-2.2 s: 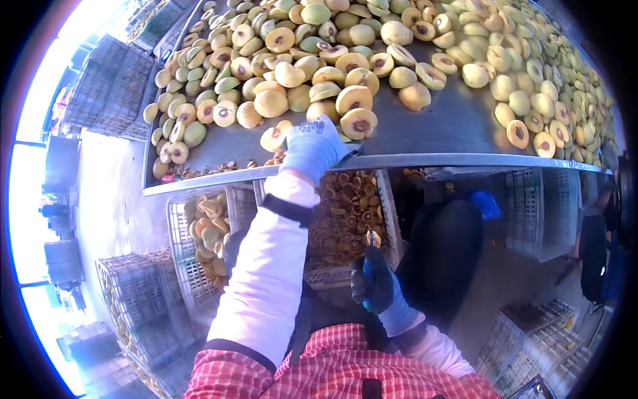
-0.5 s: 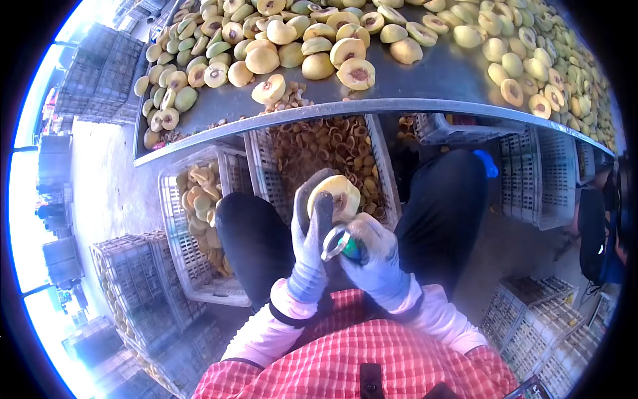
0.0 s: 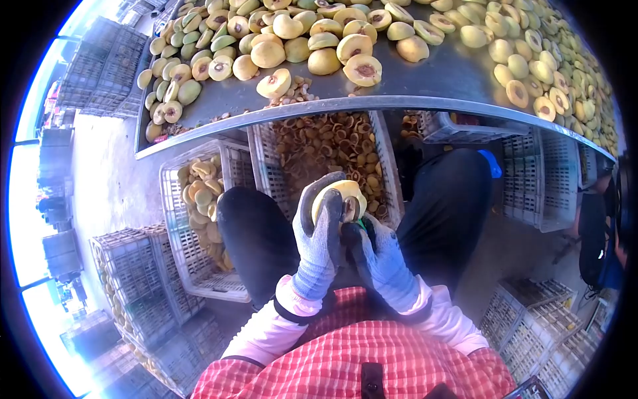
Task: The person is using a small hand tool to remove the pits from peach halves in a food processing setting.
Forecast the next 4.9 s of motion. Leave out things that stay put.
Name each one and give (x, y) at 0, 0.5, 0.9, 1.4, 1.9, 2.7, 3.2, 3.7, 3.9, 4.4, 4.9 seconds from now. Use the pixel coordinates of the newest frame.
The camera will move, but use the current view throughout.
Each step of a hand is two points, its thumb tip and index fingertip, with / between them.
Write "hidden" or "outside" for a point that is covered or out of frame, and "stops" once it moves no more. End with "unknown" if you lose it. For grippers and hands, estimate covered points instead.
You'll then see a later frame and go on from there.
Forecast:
green and blue pitting tool: (358, 221) (363, 239) (359, 224) (341, 208) (387, 168) (364, 215) (357, 235) (360, 227) (358, 247) (347, 247) (371, 198)
yellow peach half: (340, 201) (354, 205) (270, 205) hidden hidden hidden hidden hidden hidden hidden hidden
yellow peach half: (274, 84) (274, 84) (274, 84) (275, 82) (351, 172) (347, 197) (343, 202) (344, 203) (350, 204) (344, 214) hidden
left hand: (339, 195)/(337, 178) (361, 205)/(362, 184) (262, 207)/(250, 192) (275, 78)/(257, 73) (357, 166)/(350, 139) (340, 194)/(340, 177) (342, 206)/(337, 175) (346, 207)/(338, 190) (354, 206)/(345, 185) (328, 204)/(342, 199) (186, 194)/(177, 190)
right hand: (348, 233)/(351, 228) (370, 223)/(367, 262) (368, 212)/(356, 241) (344, 215)/(329, 219) (369, 175)/(366, 168) (357, 226)/(354, 215) (365, 233)/(343, 251) (357, 230)/(345, 249) (366, 230)/(347, 259) (358, 234)/(350, 268) (372, 180)/(362, 212)

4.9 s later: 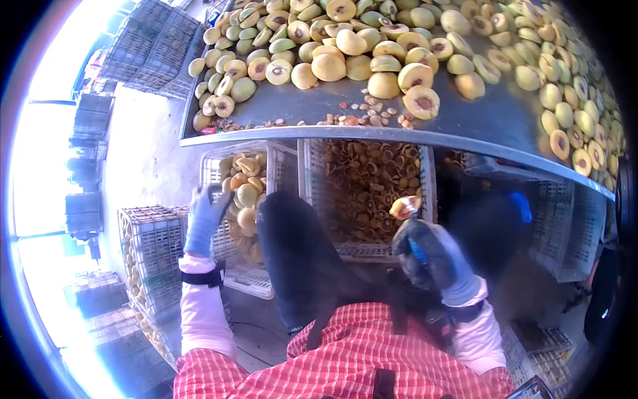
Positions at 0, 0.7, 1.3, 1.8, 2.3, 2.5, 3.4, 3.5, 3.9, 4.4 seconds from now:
green and blue pitting tool: (414, 237) (413, 155) (416, 180) (371, 219) (368, 248) (371, 251) (377, 273) (380, 276) (380, 278) (373, 268)
yellow peach half: hidden hidden (377, 64) (344, 234) (346, 231) (353, 234) (368, 240) (374, 240) (380, 249) (238, 208)
left hand: (230, 192)/(222, 186) (412, 9)/outside (394, 70)/(391, 54) (342, 246)/(345, 195) (326, 222)/(343, 205) (344, 227)/(354, 210) (373, 240)/(376, 220) (378, 242)/(379, 216) (384, 246)/(394, 235) (236, 209)/(231, 199)
right hand: (418, 223)/(403, 248) (413, 155)/(406, 174) (421, 186)/(399, 209) (370, 227)/(351, 230) (357, 256)/(368, 245) (361, 258)/(370, 248) (381, 265)/(365, 286) (388, 262)/(368, 290) (389, 265)/(375, 297) (383, 260)/(368, 285)

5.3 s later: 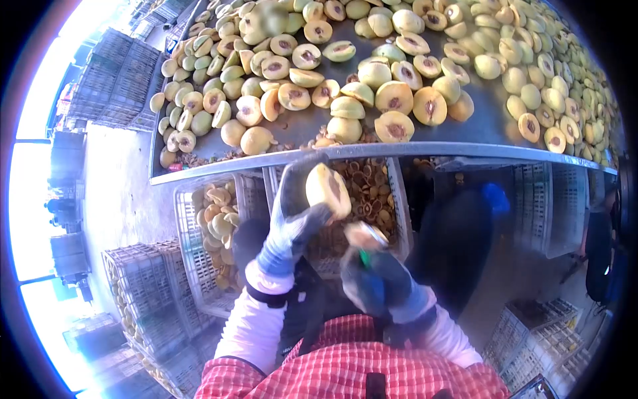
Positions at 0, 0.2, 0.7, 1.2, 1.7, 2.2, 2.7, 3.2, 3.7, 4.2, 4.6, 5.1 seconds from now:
green and blue pitting tool: (366, 256) (362, 233) (369, 231) (366, 259) (356, 263) (360, 278) (341, 259) (352, 232) (371, 231) (360, 277) (366, 263) (375, 276)
yellow peach half: (328, 192) (317, 216) (333, 248) (319, 251) (337, 249) (340, 253) hidden hidden hidden hidden hidden hidden
yellow peach half: (256, 141) (256, 141) (256, 141) (256, 141) (256, 141) (256, 141) (255, 140) (330, 211) (342, 233) (347, 244) (349, 246) (361, 248)
left hand: (327, 203)/(312, 155) (308, 236)/(306, 188) (327, 245)/(327, 218) (310, 245)/(316, 228) (332, 241)/(335, 225) (314, 240)/(336, 233) (256, 148)/(232, 144) (324, 226)/(324, 172) (337, 229)/(341, 210) (343, 246)/(342, 226) (346, 249)/(344, 227) (366, 250)/(368, 232)
right hand: (370, 246)/(348, 264) (362, 236)/(347, 246) (348, 245)/(357, 233) (349, 272)/(352, 264) (345, 277)/(349, 268) (367, 263)/(361, 298) (349, 252)/(335, 277) (349, 239)/(343, 243) (361, 239)/(369, 224) (349, 279)/(357, 270) (358, 272)/(361, 263) (371, 280)/(356, 298)

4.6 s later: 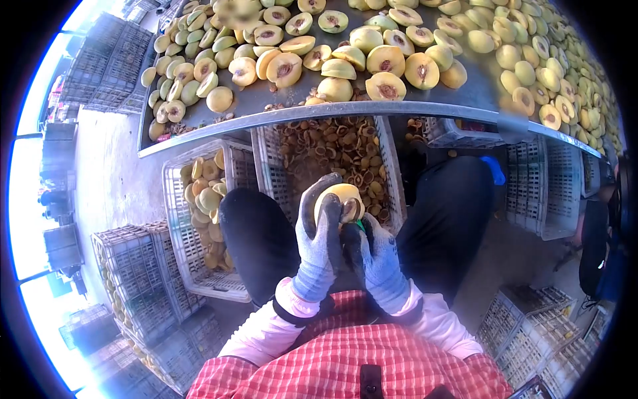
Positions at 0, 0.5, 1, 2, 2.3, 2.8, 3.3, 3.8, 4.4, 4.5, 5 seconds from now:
green and blue pitting tool: (358, 222) (367, 233) (354, 255) (352, 236) (343, 221) (350, 194) (362, 196) (359, 217) (356, 223) (363, 221) (361, 239)
yellow peach half: (339, 204) (356, 206) (353, 223) (273, 203) hidden hidden hidden hidden hidden hidden hidden
yellow peach half: (219, 99) (219, 99) (219, 99) (219, 99) (219, 99) (253, 105) (328, 189) (326, 197) (342, 202) (347, 198) (353, 208)
left hand: (336, 198)/(333, 179) (357, 204)/(359, 186) (346, 218)/(352, 202) (267, 194)/(252, 183) (205, 138)/(191, 131) (251, 108)/(253, 98) (318, 177)/(333, 173) (317, 187)/(334, 184) (337, 192)/(346, 183) (347, 188)/(352, 179) (353, 199)/(365, 189)
right hand: (349, 231)/(352, 222) (363, 238)/(347, 259) (352, 236)/(351, 264) (363, 223)/(343, 251) (351, 216)/(329, 230) (349, 205)/(339, 210) (348, 204)/(353, 199) (342, 229)/(348, 224) (351, 231)/(348, 224) (353, 226)/(347, 225) (367, 223)/(362, 261)

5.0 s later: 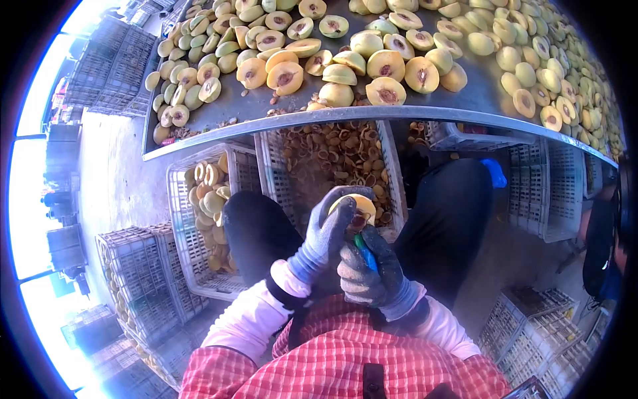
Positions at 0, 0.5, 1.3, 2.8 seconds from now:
green and blue pitting tool: (361, 242) (355, 243) (359, 184) (365, 224)
yellow peach half: (353, 211) (237, 210) hidden hidden
yellow peach half: (285, 79) (285, 79) (338, 135) (357, 200)
left hand: (353, 203)/(365, 193) (228, 202)/(231, 192) (330, 127)/(325, 109) (358, 195)/(355, 177)
right hand: (367, 227)/(362, 263) (362, 229)/(350, 260) (369, 198)/(352, 221) (354, 234)/(347, 237)

